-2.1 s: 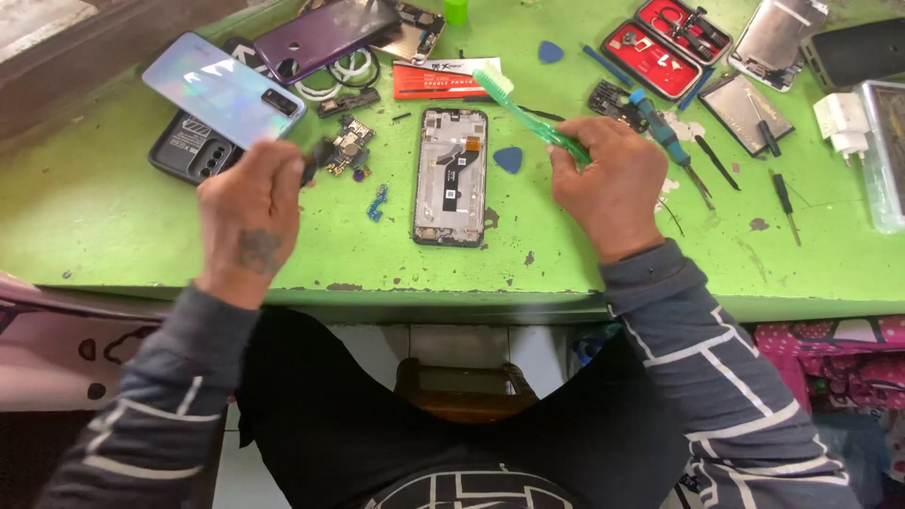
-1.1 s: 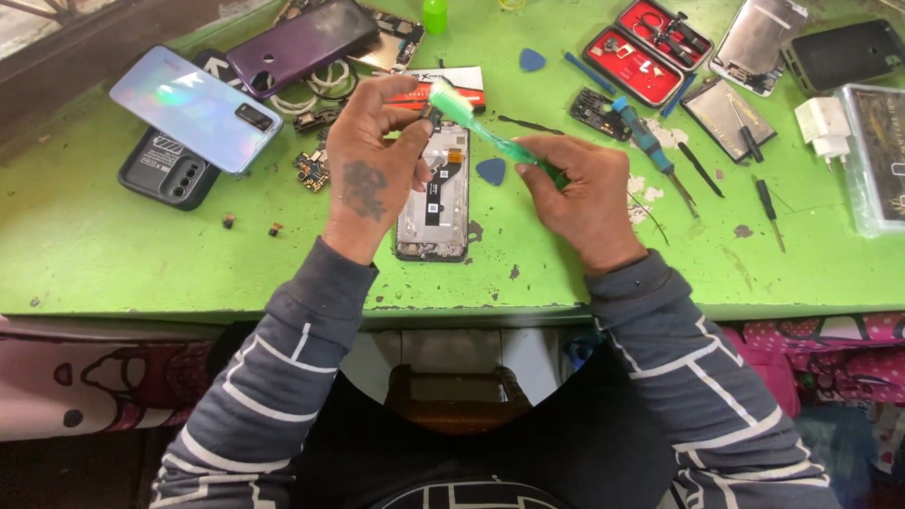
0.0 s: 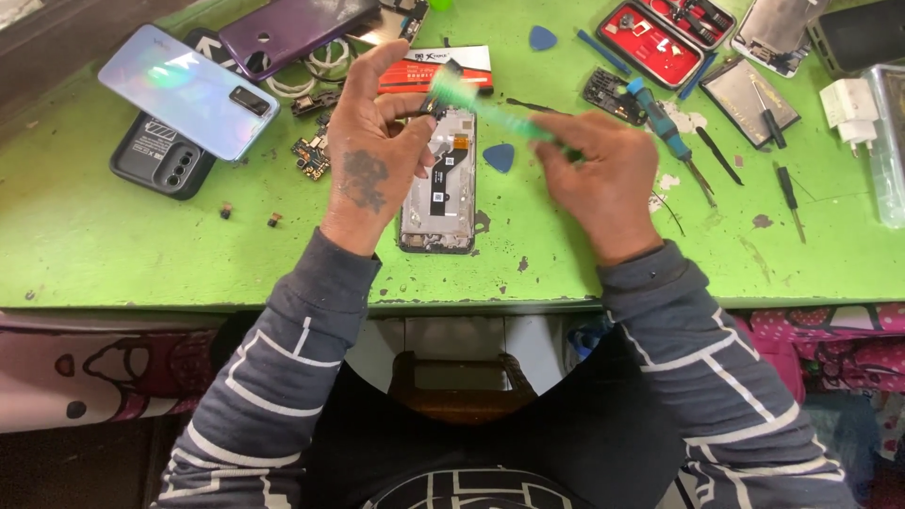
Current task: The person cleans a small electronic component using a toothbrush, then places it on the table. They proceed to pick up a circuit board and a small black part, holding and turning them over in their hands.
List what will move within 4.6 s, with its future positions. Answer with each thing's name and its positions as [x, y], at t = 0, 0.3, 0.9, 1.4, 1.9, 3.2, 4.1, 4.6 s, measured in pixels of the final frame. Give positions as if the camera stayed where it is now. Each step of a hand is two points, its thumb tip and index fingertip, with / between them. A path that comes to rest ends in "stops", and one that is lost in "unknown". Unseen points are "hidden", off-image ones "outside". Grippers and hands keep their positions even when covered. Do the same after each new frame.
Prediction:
green toothbrush: [512, 123] [512, 123] [512, 132] [522, 125] [511, 141] [543, 106] [538, 112] [561, 89]
black phone speaker module with gold contacts: [441, 91] [443, 89] [453, 92] [443, 97] [447, 92] [466, 113] [454, 114] [451, 92]
left hand: [427, 118]/[404, 47] [427, 117]/[407, 44] [425, 122]/[394, 48] [416, 123]/[393, 44] [421, 127]/[387, 40] [435, 138]/[415, 45] [431, 129]/[406, 39] [422, 127]/[416, 64]
right hand: [534, 139]/[537, 119] [535, 139]/[539, 118] [534, 140]/[536, 125] [545, 136]/[550, 114] [535, 142]/[534, 128] [562, 123]/[568, 98] [557, 132]/[562, 106] [575, 114]/[584, 88]

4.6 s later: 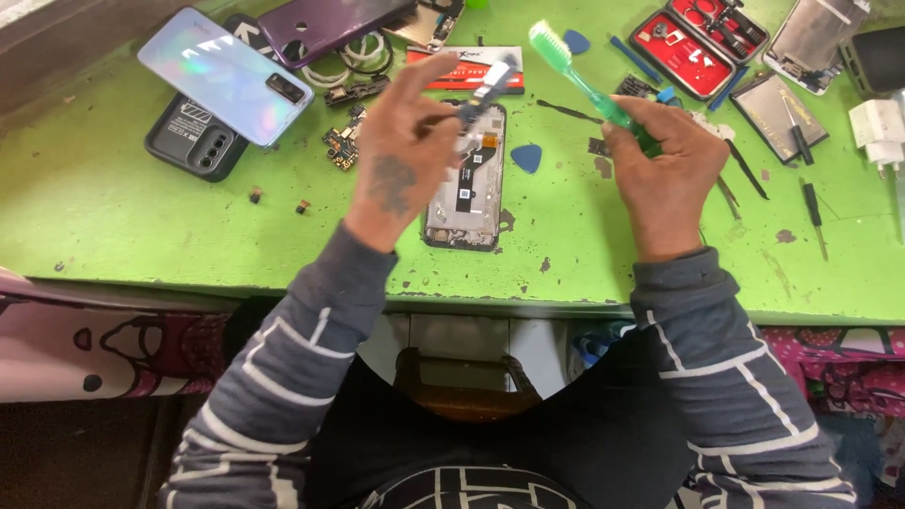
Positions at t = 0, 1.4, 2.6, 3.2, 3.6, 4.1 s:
green toothbrush: [594, 95] [580, 102] [580, 102] [642, 71] [598, 100] [598, 89]
black phone speaker module with gold contacts: [485, 92] [331, 196] stops
flat black phone speaker module: [356, 89] [356, 89] [385, 66] [576, 142] [592, 147] [581, 142]
left hand: [454, 125]/[454, 62] [319, 119]/[315, 107] [368, 58]/[375, 47] [544, 102]/[569, 102] [548, 122]/[588, 105] [542, 137]/[567, 100]
right hand: [606, 120]/[617, 95] [595, 125]/[605, 101] [593, 126]/[606, 101] [620, 118]/[611, 103] [576, 139]/[575, 130] [572, 148]/[582, 150]

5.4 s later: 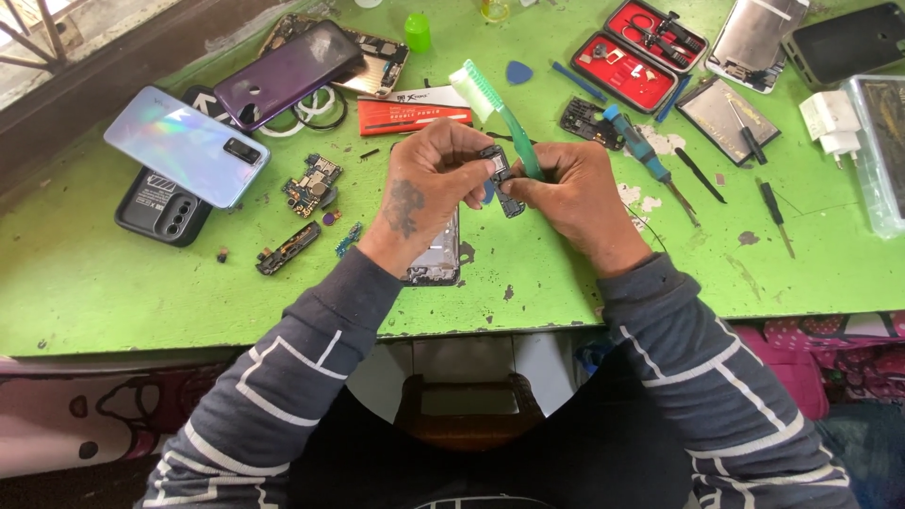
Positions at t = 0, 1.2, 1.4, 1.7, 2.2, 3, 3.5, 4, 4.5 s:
green toothbrush: [515, 130] [533, 113] [552, 96] [541, 108] [551, 102] stops
flat black phone speaker module: [503, 181] [508, 176] [519, 167] [520, 168] [525, 160] [530, 149] [525, 153] [509, 136] [516, 132]
left hand: [492, 165]/[493, 147] [480, 156]/[482, 133] [466, 147]/[474, 116] [421, 132]/[434, 109] [427, 129]/[437, 125] [465, 117]/[496, 90] [530, 138]/[514, 149] [506, 124]/[499, 135] [498, 125]/[504, 137]
right hand: [498, 180]/[500, 183] [512, 183]/[516, 180] [521, 173]/[526, 172] [521, 171]/[522, 169] [523, 162]/[529, 170] [528, 154]/[532, 155] [526, 153]/[526, 159] [533, 157]/[522, 153] [530, 156]/[533, 165]

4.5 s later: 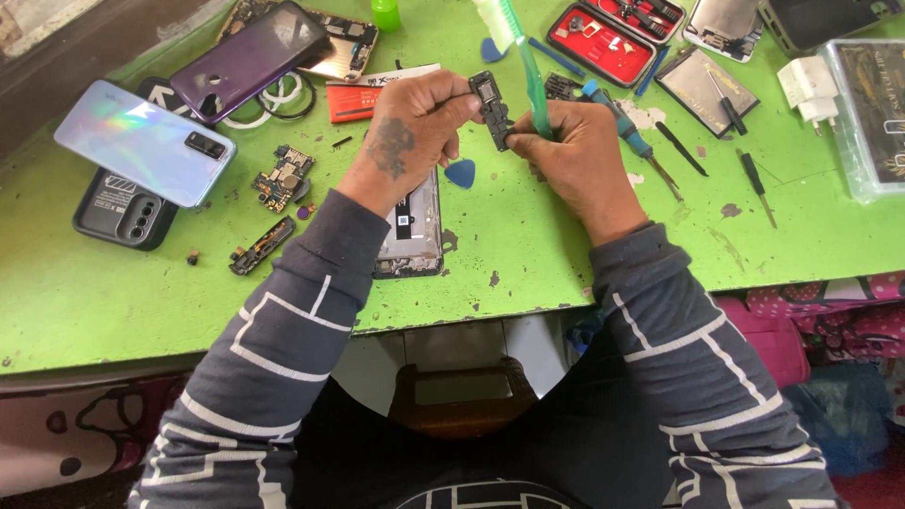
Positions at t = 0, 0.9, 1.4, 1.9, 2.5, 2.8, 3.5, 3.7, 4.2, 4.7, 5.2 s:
green toothbrush: [533, 79] [555, 81] [565, 64] [571, 65] [593, 65] [607, 65] [589, 67] [586, 68] [562, 71] [567, 69] [576, 70]
flat black phone speaker module: [493, 110] [496, 108] [503, 115] [505, 116] [508, 121] [505, 114] [501, 125] stops
left hand: [474, 104]/[480, 116] [467, 120]/[481, 106] [445, 129]/[487, 115] [461, 127]/[486, 91] [490, 133]/[493, 122] [485, 123]/[484, 131] [481, 120]/[477, 131] [479, 118]/[478, 130] [480, 115]/[480, 124] [367, 81]/[378, 73] [273, 252]/[245, 219]
right hand: [509, 136]/[512, 144] [525, 127]/[521, 103] [532, 114]/[532, 123] [532, 115]/[534, 126] [543, 107]/[537, 122] [552, 102]/[536, 118] [533, 116]/[531, 122] [532, 118]/[530, 129] [522, 128]/[520, 133] [525, 124]/[524, 132] [530, 123]/[528, 128]

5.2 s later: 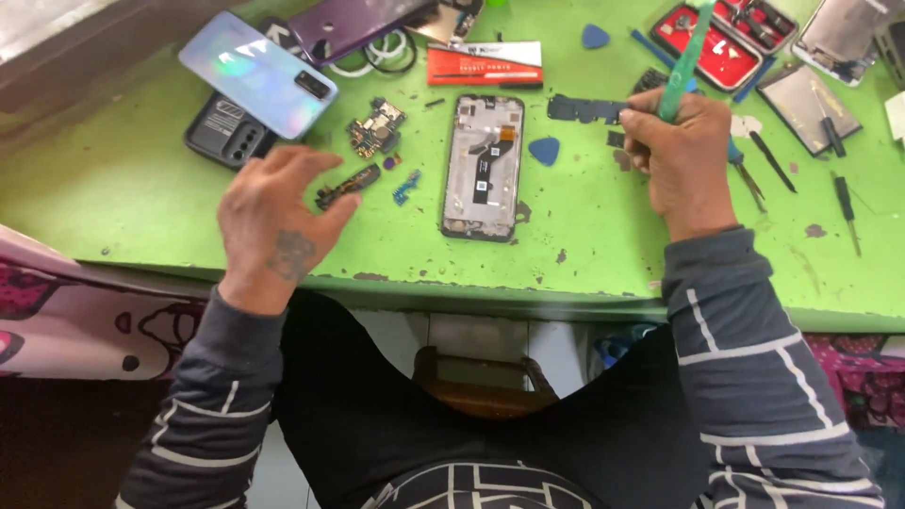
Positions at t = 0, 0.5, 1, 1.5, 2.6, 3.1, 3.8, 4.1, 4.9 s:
green toothbrush: [686, 64] [683, 64] [684, 56] [695, 62] [712, 61] [712, 63] [711, 63] [710, 66] [700, 67]
black phone speaker module with gold contacts: [348, 187] [361, 150] [497, 70] [519, 73] [549, 79] [557, 87] [574, 99] [567, 109] [562, 106]
flat black phone speaker module: [588, 110] [585, 111] [586, 122] [591, 122] [593, 120] [596, 119] [594, 122] stops
left hand: [355, 196]/[337, 160] [343, 160]/[346, 150] [509, 94]/[502, 73] [509, 82]/[516, 71] [541, 93]/[551, 82] [544, 105]/[557, 99] [555, 102]/[569, 110] [572, 128]/[575, 122] [566, 116]/[569, 111]

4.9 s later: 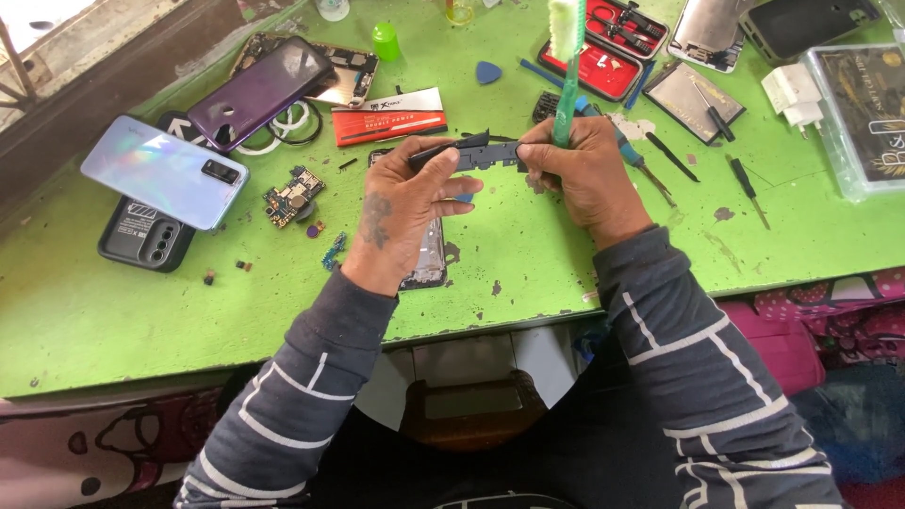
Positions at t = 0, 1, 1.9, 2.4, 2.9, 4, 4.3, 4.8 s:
green toothbrush: [570, 86] [638, 84] [589, 84] [571, 91] [536, 110] [431, 120] [441, 123] [450, 123]
black phone speaker module with gold contacts: [450, 147] [422, 126] [309, 243] [309, 250] [323, 264] [309, 260] stops
flat black phone speaker module: [489, 156] [529, 112] [539, 151] [537, 157] [526, 154] hidden hidden hidden
left hand: [456, 155]/[461, 149] [412, 138]/[422, 114] [306, 246]/[301, 237] [306, 254]/[306, 241] [334, 274]/[330, 261] [297, 271]/[294, 262] stops
right hand: [516, 151]/[516, 147] [570, 112]/[563, 118] [570, 122]/[570, 137] [570, 139]/[560, 126] [546, 153]/[556, 136] [462, 154]/[448, 136] [469, 147]/[455, 122] [478, 143]/[464, 114]

